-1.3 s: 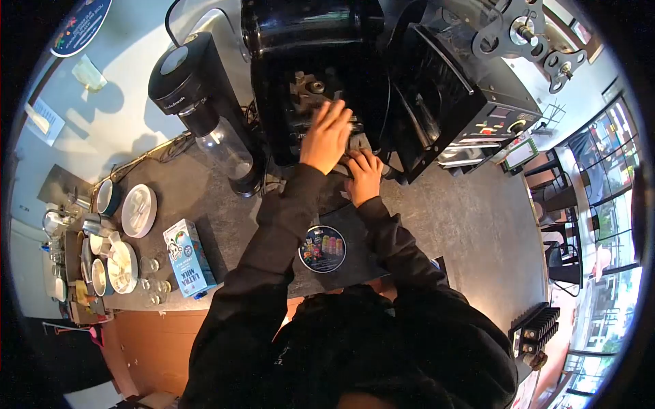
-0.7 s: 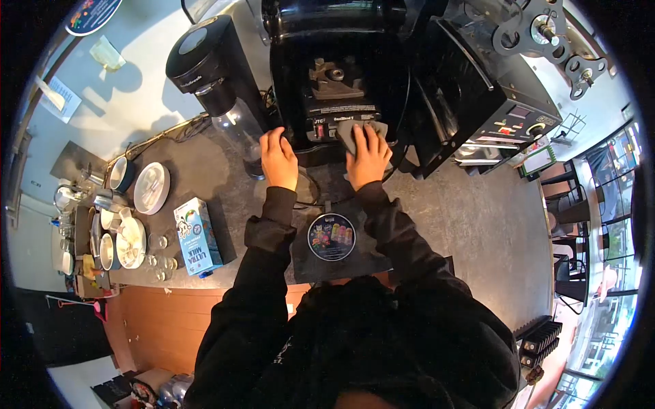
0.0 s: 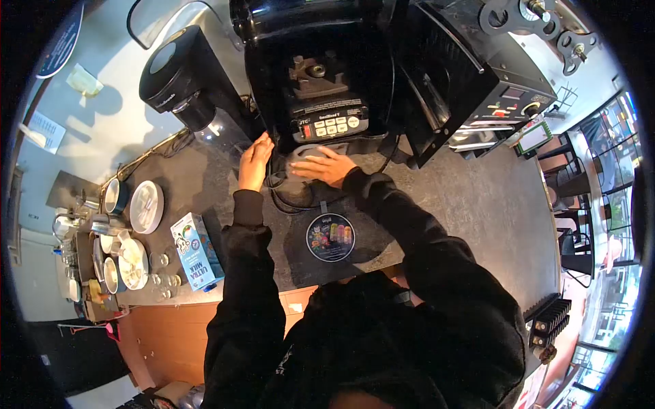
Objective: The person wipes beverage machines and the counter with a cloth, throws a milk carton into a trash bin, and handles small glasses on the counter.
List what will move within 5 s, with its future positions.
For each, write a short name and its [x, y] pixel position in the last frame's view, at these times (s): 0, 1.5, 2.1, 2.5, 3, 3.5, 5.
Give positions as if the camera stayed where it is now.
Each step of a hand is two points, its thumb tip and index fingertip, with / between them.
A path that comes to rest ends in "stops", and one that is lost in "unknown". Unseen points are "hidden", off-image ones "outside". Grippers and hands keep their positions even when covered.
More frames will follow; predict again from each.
grey cleaning cloth with blue patch: [312, 156] [394, 230] [394, 230] [394, 230] [394, 230] [394, 230] [356, 200]
clear hinged blender cover: [312, 8] [312, 8] outside outside [331, 27] [324, 59] [290, 49]
left hand: [263, 139]/[265, 132] [122, 47]/[104, 29] unknown
right hand: [317, 172]/[294, 170] [465, 67]/[487, 44] unknown

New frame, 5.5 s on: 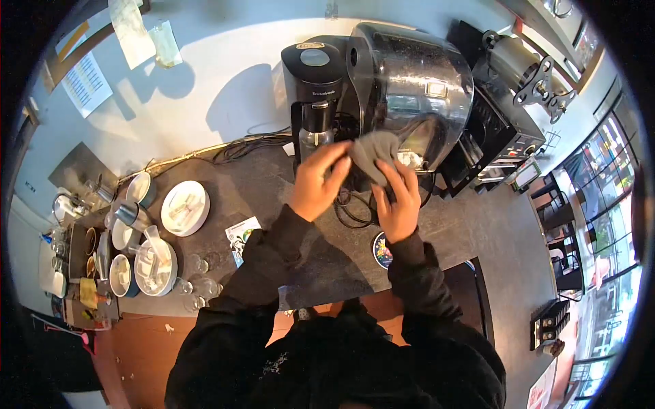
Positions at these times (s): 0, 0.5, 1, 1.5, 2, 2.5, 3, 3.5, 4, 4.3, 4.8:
grey cleaning cloth with blue patch: [375, 153] [300, 56] [286, 53] [297, 50] [351, 58] [346, 98] [339, 154] [335, 168] [318, 197] [300, 190] [269, 171]
left hand: [348, 161]/[347, 145] [317, 87]/[299, 72] [319, 93]/[302, 80] [319, 92]/[302, 78] [316, 79]/[310, 70] [318, 82]/[311, 71] [320, 82]/[313, 70] [317, 83]/[309, 71] [315, 86]/[300, 69] [286, 178]/[272, 175] [259, 166]/[262, 163]
right hand: [380, 186]/[383, 163] [326, 72]/[330, 58] [287, 60]/[291, 50] [292, 56]/[300, 50] [344, 70]/[341, 58] [341, 108]/[331, 108] [327, 167]/[331, 165] [322, 192]/[327, 183] [313, 219]/[311, 206] [307, 202]/[308, 190] [300, 149]/[335, 124]

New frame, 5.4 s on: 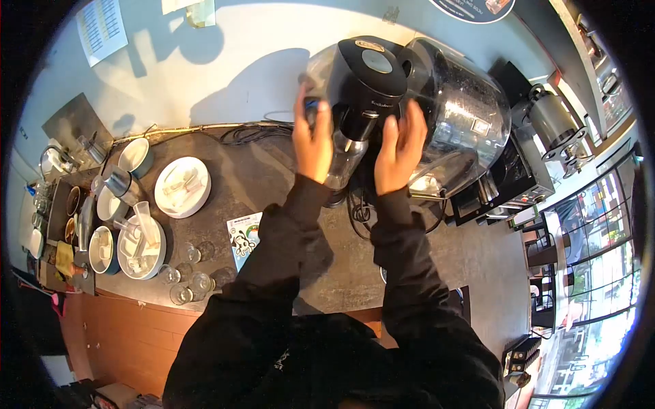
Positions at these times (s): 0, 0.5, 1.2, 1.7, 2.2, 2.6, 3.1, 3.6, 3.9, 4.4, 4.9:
grey cleaning cloth with blue patch: [315, 87] [344, 65] [317, 138] [305, 184] [312, 209] [304, 238] [320, 264] [313, 262] stops
clear hinged blender cover: [455, 121] [455, 121] [455, 121] [455, 121] [455, 121] [455, 121] [455, 121] [455, 121] [479, 157] [470, 139] [498, 158]
left hand: [325, 105]/[309, 89] [344, 59]/[344, 47] [313, 138]/[315, 124] [316, 183]/[309, 174] [321, 214]/[317, 202] [319, 243]/[322, 232] [326, 266]/[328, 255] [369, 246]/[365, 241] [408, 210]/[408, 199] [409, 200]/[411, 192] [416, 217]/[425, 207]
right hand: [386, 120]/[406, 103] [380, 83]/[384, 72] [372, 84]/[379, 73] [372, 84]/[378, 72] [372, 90]/[385, 76] [334, 234]/[332, 221] [334, 277]/[338, 267] [405, 251]/[407, 248] [437, 214]/[442, 204] [437, 203]/[440, 196] [468, 215]/[472, 205]

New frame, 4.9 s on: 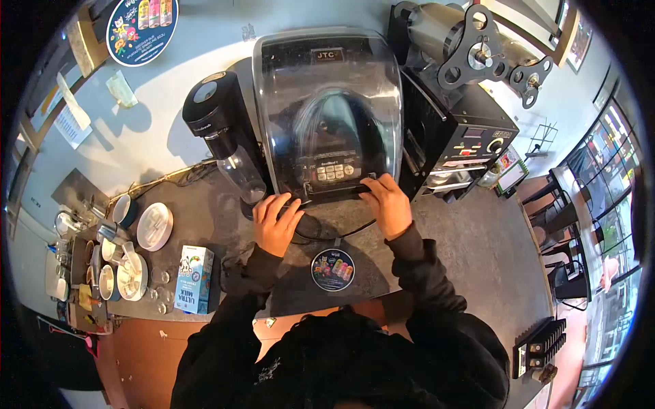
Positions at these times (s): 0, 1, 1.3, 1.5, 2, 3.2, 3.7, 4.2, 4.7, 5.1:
clear hinged blender cover: [330, 115] [334, 91] [334, 58] [333, 37] [325, 48] stops
round blue promotional sign: [333, 270] [333, 270] [333, 270] [333, 270] [333, 270] [336, 266] [333, 198] [323, 110] [319, 102] [317, 101]
left hand: [300, 212]/[298, 200] [281, 173]/[277, 159] [269, 111]/[263, 95] [260, 65]/[254, 53] [247, 76]/[232, 57] [319, 257]/[320, 254] [308, 197]/[312, 192] [300, 107]/[300, 101] [297, 98]/[294, 94] [294, 100]/[292, 94]
right hand: [365, 194]/[366, 182] [404, 158]/[409, 150] [421, 100]/[425, 91] [421, 61]/[424, 51] [418, 82]/[424, 72] [348, 260]/[356, 249] [358, 204]/[361, 196] [347, 110]/[350, 107] [334, 102]/[338, 97] [331, 101]/[336, 97]

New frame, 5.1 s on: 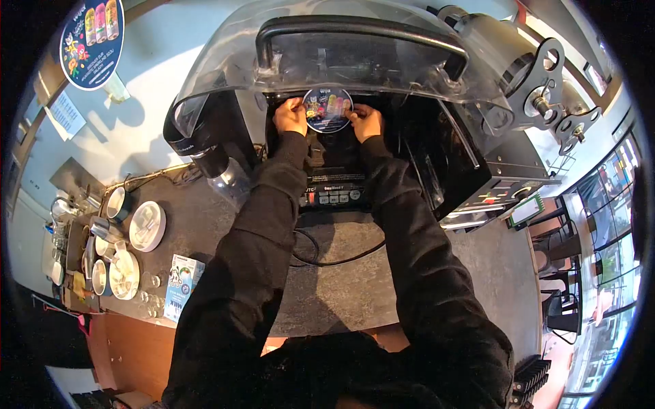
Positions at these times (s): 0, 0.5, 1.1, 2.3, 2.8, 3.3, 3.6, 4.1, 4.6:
clear hinged blender cover: [343, 56] [343, 56] [343, 56] [344, 90] [337, 153] [338, 140] [339, 133] stops
left hand: [301, 105]/[299, 98] [307, 105]/[305, 99] [337, 152]/[337, 143] [299, 162]/[297, 130] [314, 247]/[317, 231] [316, 226]/[317, 217] [315, 222]/[317, 214] [258, 273]/[250, 265] [187, 328]/[180, 325]
right hand: [343, 110]/[350, 105] [342, 114]/[350, 109] [356, 151]/[360, 142] [416, 157]/[415, 120] [368, 244]/[367, 229] [350, 225]/[350, 216] [350, 222]/[349, 212] [281, 258]/[282, 252] [204, 297]/[204, 290]

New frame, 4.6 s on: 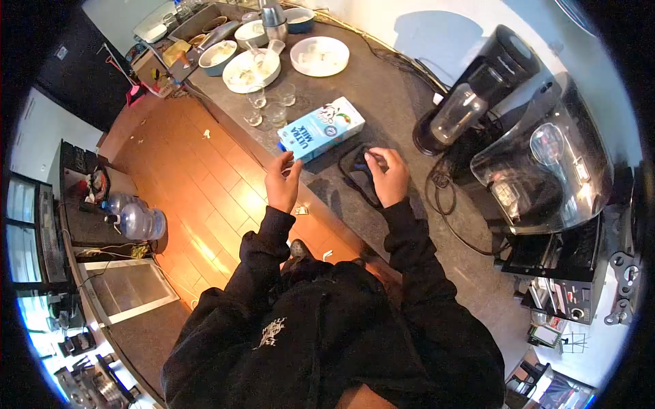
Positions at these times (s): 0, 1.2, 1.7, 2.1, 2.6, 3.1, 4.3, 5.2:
blue and white Ultra Milk carton: [320, 130] [298, 149] [217, 175] [143, 197] [115, 185] [93, 158] [82, 169] [102, 184]
left hand: [301, 163]/[294, 154] [267, 182]/[257, 169] [195, 210]/[189, 202] [131, 225]/[129, 221] [107, 209]/[107, 208] [88, 179]/[89, 182] [80, 183]/[82, 185] [100, 194]/[101, 197]
right hand: [368, 157]/[373, 151] [348, 133]/[348, 131] [252, 156]/[255, 149] [164, 175]/[169, 169] [127, 163]/[132, 158] [100, 137]/[103, 135] [85, 154]/[88, 153] [106, 171]/[107, 171]

